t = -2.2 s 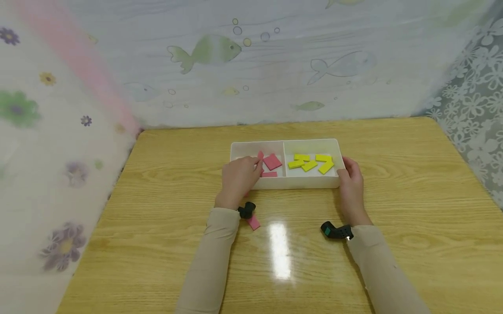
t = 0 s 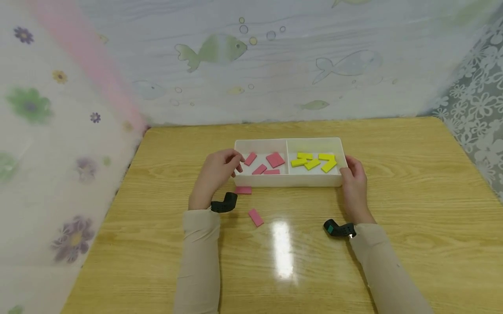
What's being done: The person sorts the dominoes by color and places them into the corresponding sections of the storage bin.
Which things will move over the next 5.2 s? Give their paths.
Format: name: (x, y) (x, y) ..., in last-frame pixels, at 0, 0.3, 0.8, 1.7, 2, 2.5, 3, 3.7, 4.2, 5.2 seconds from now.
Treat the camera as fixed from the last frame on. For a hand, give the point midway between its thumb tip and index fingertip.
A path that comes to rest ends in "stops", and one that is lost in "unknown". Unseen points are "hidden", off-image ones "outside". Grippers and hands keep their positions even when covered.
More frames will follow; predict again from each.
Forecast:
pink domino: (244, 190) (244, 190) (244, 190) (249, 193) (262, 197) hidden hidden (294, 205) (293, 208) (290, 204)
left hand: (240, 161) (240, 176) (244, 180) (251, 187) (263, 192) (281, 197) (293, 203) (293, 205) (292, 204) (287, 205)

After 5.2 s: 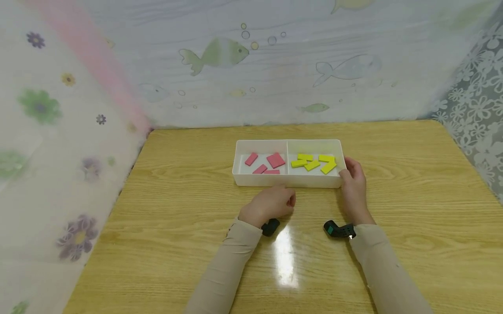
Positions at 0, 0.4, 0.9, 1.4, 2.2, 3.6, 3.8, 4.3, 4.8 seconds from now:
pink domino: (290, 204) (289, 204) (287, 204) (287, 207) (291, 193) (276, 179) (275, 176) (275, 173) (269, 167)
left hand: (287, 206) (289, 205) (287, 204) (286, 210) (288, 192) (277, 183) (276, 181) (271, 178) (264, 171)

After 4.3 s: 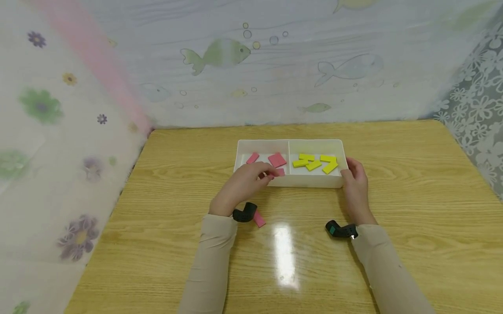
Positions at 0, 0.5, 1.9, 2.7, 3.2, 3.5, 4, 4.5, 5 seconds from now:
pink domino: (277, 173) (270, 167) (249, 159) (254, 160) (255, 164) stops
left hand: (273, 178) (266, 171) (250, 156) (251, 160) (253, 161) (255, 160) (251, 159) (246, 163) (254, 169)

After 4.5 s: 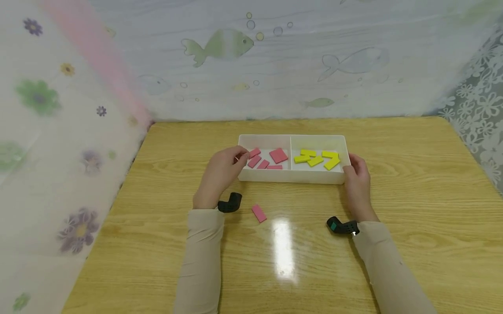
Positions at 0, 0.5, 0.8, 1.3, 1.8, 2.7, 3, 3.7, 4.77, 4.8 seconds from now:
pink domino: (259, 213) (259, 213) (259, 213) (259, 213) (259, 213) (261, 211) (260, 209) (256, 203) (254, 198) (254, 198)
left hand: (247, 158) (256, 165) (262, 181) (267, 192) (272, 202) (258, 212) (258, 204) (256, 203) (249, 201) (249, 201)

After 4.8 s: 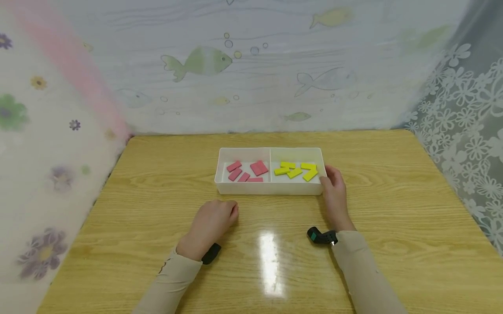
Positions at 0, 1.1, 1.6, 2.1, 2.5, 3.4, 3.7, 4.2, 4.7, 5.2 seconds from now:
pink domino: (235, 210) (239, 206) (241, 197) (245, 185) (244, 179) (243, 164) (244, 166) (245, 168) (245, 171) (249, 168)
left hand: (230, 213) (240, 209) (247, 197) (252, 187) (251, 176) (248, 161) (246, 162) (242, 165) stops

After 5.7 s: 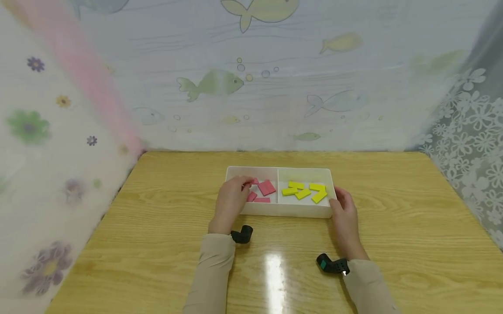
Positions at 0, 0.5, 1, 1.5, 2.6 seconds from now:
left hand: (250, 183) (254, 187) (256, 187) (254, 186) (225, 180)

